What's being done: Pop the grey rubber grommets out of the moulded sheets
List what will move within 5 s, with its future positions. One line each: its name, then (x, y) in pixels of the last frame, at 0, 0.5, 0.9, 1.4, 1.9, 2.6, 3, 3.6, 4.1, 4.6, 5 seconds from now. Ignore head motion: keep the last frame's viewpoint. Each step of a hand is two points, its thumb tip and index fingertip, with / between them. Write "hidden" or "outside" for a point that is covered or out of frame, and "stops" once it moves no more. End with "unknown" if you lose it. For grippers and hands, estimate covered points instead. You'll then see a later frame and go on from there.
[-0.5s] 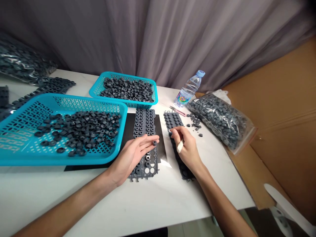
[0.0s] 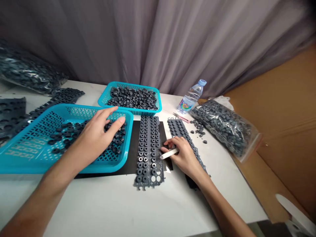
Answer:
white pen-shaped craft knife: (170, 153) (167, 149) (165, 146) (166, 147) (202, 148) (196, 170) (195, 170) stops
grey moulded grommet sheet: (150, 149) (150, 149) (155, 150) (154, 149) (155, 145) stops
left hand: (123, 117)/(120, 107) (165, 164)/(168, 144) (151, 135)/(151, 127) (152, 126)/(154, 118) (161, 136)/(163, 133) (163, 167)/(168, 166) (162, 167)/(165, 166) (162, 168)/(162, 166) (157, 166)/(160, 166) (161, 166)/(160, 167) (159, 160)/(159, 167)
right hand: (163, 147)/(165, 147) (167, 147)/(163, 147) (166, 144)/(165, 142) (166, 141)/(162, 142) (196, 138)/(179, 144) (174, 164)/(174, 165) (173, 166)/(173, 166) (172, 165)/(174, 166) stops

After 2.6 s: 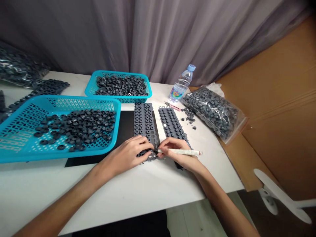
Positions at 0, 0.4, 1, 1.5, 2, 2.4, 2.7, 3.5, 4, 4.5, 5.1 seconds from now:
left hand: (151, 152)/(156, 151) (150, 152)/(154, 151) (151, 153)/(152, 151) (146, 152)/(150, 151) (151, 151)/(149, 152) (148, 146)/(149, 152) (150, 146)/(149, 151) (150, 152)/(151, 151) (151, 151)/(150, 152) (149, 147)/(147, 150) (151, 150)/(149, 154)

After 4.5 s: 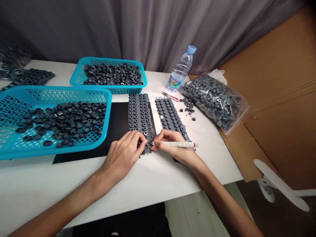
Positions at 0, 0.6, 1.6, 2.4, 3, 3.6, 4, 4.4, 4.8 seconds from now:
grey rubber grommet: hidden hidden hidden hidden hidden (149, 144) (148, 142) (139, 131) (145, 134)
left hand: (144, 141)/(142, 143) (146, 143)/(144, 148) (146, 146)/(148, 141) (146, 145)/(147, 142) (148, 145)/(146, 143) (147, 144)/(146, 144) (146, 144)/(146, 146) (137, 127)/(136, 129) (139, 130)/(148, 129)

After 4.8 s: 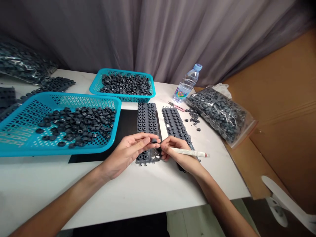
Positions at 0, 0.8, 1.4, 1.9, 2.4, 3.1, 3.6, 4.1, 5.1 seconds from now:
white pen-shaped craft knife: (186, 152) (186, 152) (188, 150) (182, 148) (181, 149) (181, 149) (181, 150) (183, 148) (187, 143)
grey rubber grommet: hidden hidden hidden hidden (156, 146) (155, 146) (143, 137) (153, 139) (145, 133)
left hand: (150, 138)/(157, 137) (147, 133)/(158, 130) (92, 106)/(92, 96) (154, 149)/(158, 149) (153, 148)/(159, 147) (154, 148)/(157, 148) (143, 134)/(143, 136) (151, 138)/(153, 136) (141, 133)/(147, 129)
right hand: (162, 146)/(163, 148) (161, 145)/(162, 148) (162, 143)/(164, 145) (161, 149)/(160, 147) (161, 149)/(159, 147) (162, 149)/(159, 147) (162, 148)/(160, 148) (163, 147)/(161, 146) (163, 138)/(165, 139)

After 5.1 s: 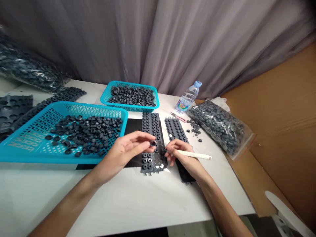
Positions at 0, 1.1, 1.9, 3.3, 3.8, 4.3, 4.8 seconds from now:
white pen-shaped craft knife: (191, 154) (182, 152) (181, 152) (184, 152) stops
grey rubber grommet: hidden (159, 151) (160, 151) (161, 149) (160, 144) hidden hidden
left hand: (150, 143)/(154, 139) (157, 153)/(162, 152) (158, 153)/(160, 154) (162, 144)/(168, 146) (155, 139)/(165, 140) (105, 110)/(112, 107) (157, 151)/(160, 149)

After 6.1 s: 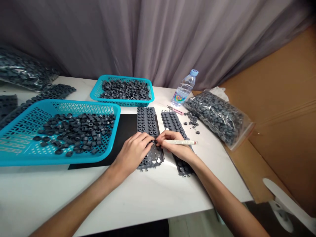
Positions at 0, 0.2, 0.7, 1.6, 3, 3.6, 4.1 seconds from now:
white pen-shaped craft knife: (178, 142) (177, 142) (178, 142) (179, 143) (179, 143) (179, 135) (177, 136)
grey rubber grommet: (154, 141) (154, 141) (144, 131) hidden hidden hidden hidden
left hand: (152, 143)/(155, 141) (152, 143)/(154, 142) (145, 131)/(145, 134) (148, 142)/(153, 134) (133, 127)/(131, 122) (152, 139)/(155, 136) (151, 139)/(153, 137)

